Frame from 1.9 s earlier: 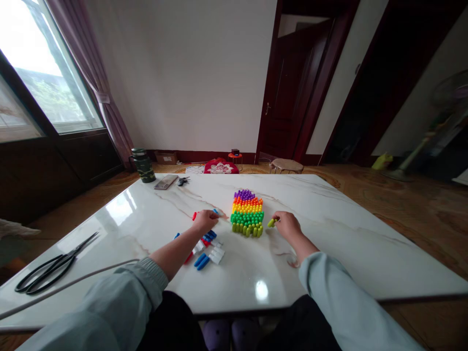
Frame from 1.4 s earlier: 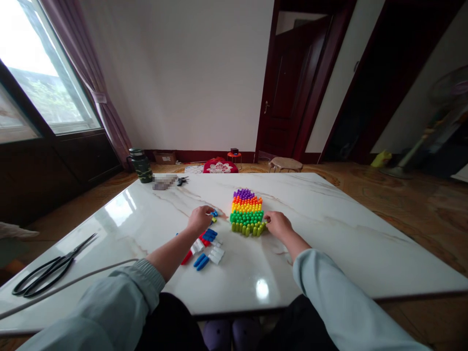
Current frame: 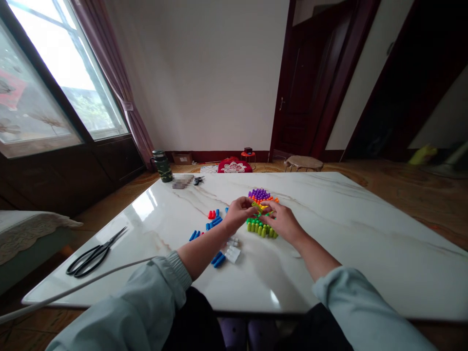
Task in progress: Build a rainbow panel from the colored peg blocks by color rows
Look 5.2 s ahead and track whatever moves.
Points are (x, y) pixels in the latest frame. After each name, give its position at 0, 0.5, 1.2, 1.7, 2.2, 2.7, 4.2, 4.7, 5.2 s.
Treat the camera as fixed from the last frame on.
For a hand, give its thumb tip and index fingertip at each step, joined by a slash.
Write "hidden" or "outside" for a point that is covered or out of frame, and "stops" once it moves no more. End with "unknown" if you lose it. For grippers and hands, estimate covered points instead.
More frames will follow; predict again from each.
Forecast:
olive green peg block: (255, 206) (268, 210) (268, 229) (269, 231) stops
blue peg block: (225, 236) (225, 236) (225, 236) (225, 236) (225, 236) (225, 236) (231, 208) (250, 216) (252, 233)
left hand: (258, 207)/(254, 205) (263, 211)/(260, 210) (247, 212)/(250, 210) (246, 212)/(249, 210) (212, 197)/(217, 193) (199, 252)/(201, 246) (237, 211)/(237, 210) (251, 221)/(251, 218) (248, 235)/(247, 229)
right hand: (258, 215)/(259, 206) (271, 211)/(270, 209) (269, 228)/(267, 226) (270, 230)/(268, 228) (272, 202)/(272, 201) (258, 254)/(255, 250) (251, 219)/(248, 212) (256, 220)/(252, 216) (278, 210)/(277, 206)

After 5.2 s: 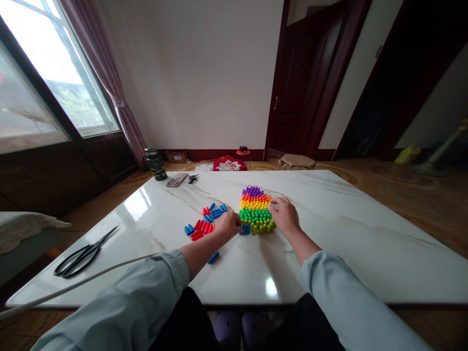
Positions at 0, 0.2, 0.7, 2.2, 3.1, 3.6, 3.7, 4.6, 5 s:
blue peg block: (216, 214) (216, 214) (214, 212) (240, 216) (243, 230) stops
blue peg block: (208, 218) (208, 218) (208, 218) (208, 218) (208, 218) (208, 218) (209, 217) (216, 204) (239, 212)
left hand: (241, 231)/(241, 225) (243, 230)/(243, 225) (213, 216)/(214, 205) (241, 222)/(243, 216) (241, 233)/(243, 228) (242, 224)/(239, 221) (232, 216)/(232, 215) (222, 210)/(224, 205) (249, 211)/(245, 213)
right hand: (270, 206)/(269, 202) (267, 205)/(266, 202) (261, 207)/(259, 205) (251, 221)/(248, 219) (248, 228)/(245, 229) (248, 228)/(244, 227) (247, 227)/(243, 226) (242, 217)/(237, 209) (245, 212)/(240, 212)

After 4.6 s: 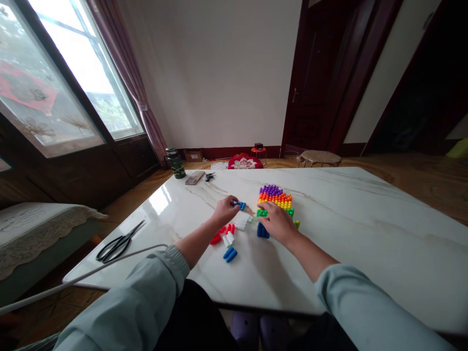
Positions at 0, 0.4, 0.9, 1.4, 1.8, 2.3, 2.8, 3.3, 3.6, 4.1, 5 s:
blue peg block: (236, 204) (266, 211) (277, 239) (272, 233) hidden hidden hidden hidden hidden (272, 236) (272, 236)
blue peg block: (243, 207) (243, 207) (243, 207) (243, 207) (243, 207) (243, 203) (243, 208) (242, 215) (247, 223) (272, 211) (283, 233)
blue peg block: (230, 204) (230, 204) (230, 204) hidden hidden hidden hidden (240, 220) (244, 227) hidden hidden
left hand: (239, 208)/(241, 204) (270, 212)/(264, 213) (252, 217)/(252, 217) (242, 212)/(244, 212) (241, 208)/(240, 194) (248, 209)/(246, 203) (251, 207)/(248, 203) (246, 191)/(252, 210) (251, 195)/(257, 220) (256, 205)/(257, 217) (250, 230)/(252, 218)
right hand: (260, 217)/(256, 208) (264, 212)/(259, 212) (282, 236)/(280, 238) (278, 233)/(276, 232) (263, 217)/(262, 219) (258, 220)/(259, 224) (254, 220)/(255, 224) (249, 211)/(249, 203) (250, 221)/(245, 218) (276, 211)/(276, 209) (289, 234)/(286, 231)

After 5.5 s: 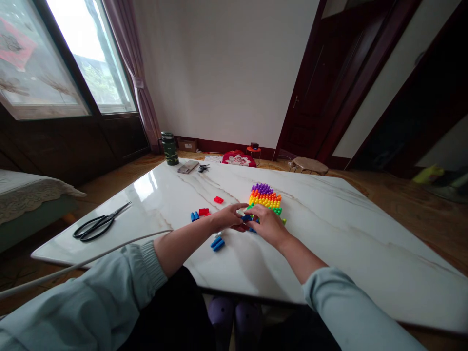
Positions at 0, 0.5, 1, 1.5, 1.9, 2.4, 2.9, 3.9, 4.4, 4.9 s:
blue peg block: (217, 244) (220, 242) (228, 233) (254, 204) (265, 202) (284, 218) (282, 230) hidden hidden hidden
blue peg block: (195, 215) (195, 215) (195, 215) (195, 215) (195, 215) (195, 215) (195, 215) (195, 214) (225, 211) (251, 215)
left hand: (247, 226)/(248, 207) (218, 252)/(224, 240) (230, 246)/(231, 235) (252, 198)/(247, 201) (262, 199)/(257, 205) (253, 212)/(249, 211) (245, 214)/(246, 214) (199, 214)/(196, 209) (230, 219)/(227, 214) (257, 222)/(253, 212)
right hand: (248, 221)/(243, 215) (252, 240)/(247, 234) (250, 227)/(243, 223) (254, 205)/(253, 201) (262, 203)/(260, 201) (284, 219)/(282, 217) (282, 231)/(279, 228) (241, 215)/(241, 216) (252, 208)/(252, 207) (260, 217)/(258, 214)

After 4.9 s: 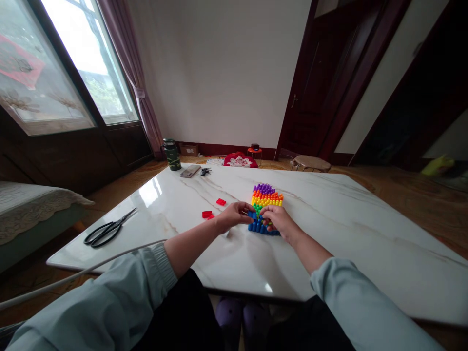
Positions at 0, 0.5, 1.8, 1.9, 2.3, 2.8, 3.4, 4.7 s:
blue peg block: (253, 214) (255, 213) (254, 227) (253, 227) (253, 228) stops
red peg block: (206, 229) (206, 229) (206, 229) (206, 229) (206, 229) (206, 229) (217, 221) (257, 204)
red peg block: (213, 220) (213, 220) (213, 220) (213, 220) (213, 220) (213, 220) hidden (239, 210)
left hand: (259, 222)/(255, 212) (254, 221)/(255, 210) (251, 234)/(250, 227) (251, 234)/(250, 227) (250, 233)/(250, 226) (211, 218)/(211, 212) (218, 229)/(221, 218) (249, 200)/(249, 203)
right hand: (262, 216)/(260, 214) (252, 217)/(253, 217) (263, 235)/(259, 233) (262, 234)/(258, 233) (260, 230)/(256, 227) (260, 223)/(257, 220) (256, 222)/(254, 221) (257, 206)/(253, 203)

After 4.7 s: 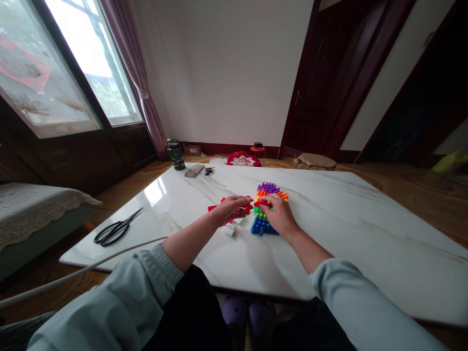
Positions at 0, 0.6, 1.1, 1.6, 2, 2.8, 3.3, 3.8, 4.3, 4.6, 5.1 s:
red peg block: (261, 203) (269, 230) (267, 233) (267, 233) (267, 233) (267, 233) (267, 233) (267, 233) (267, 233) (267, 233) hidden
red peg block: (243, 209) (243, 206) (250, 208) (256, 204) (256, 194) (265, 198) (280, 232) (278, 233) (277, 232) (278, 237) (258, 237)
red peg block: (227, 220) (227, 220) (227, 220) (227, 220) (227, 220) (227, 220) (227, 220) (227, 220) (222, 221) (220, 214) (243, 209)
left hand: (253, 199)/(253, 202) (253, 202)/(249, 206) (261, 214)/(255, 208) (258, 212)/(260, 197) (263, 196)/(255, 196) (261, 205)/(261, 201) (234, 202)/(237, 201) (217, 216)/(227, 210) (219, 226)/(224, 223) (218, 220)/(223, 215) (248, 217)/(247, 210)
right hand: (261, 205)/(257, 202) (273, 230)/(270, 231) (265, 214)/(264, 216) (260, 208)/(259, 204) (257, 202)/(260, 199) (268, 200)/(269, 198) (286, 233)/(283, 234) (280, 222)/(278, 223) (282, 230)/(278, 228) (289, 238)/(284, 238) (260, 229)/(261, 230)

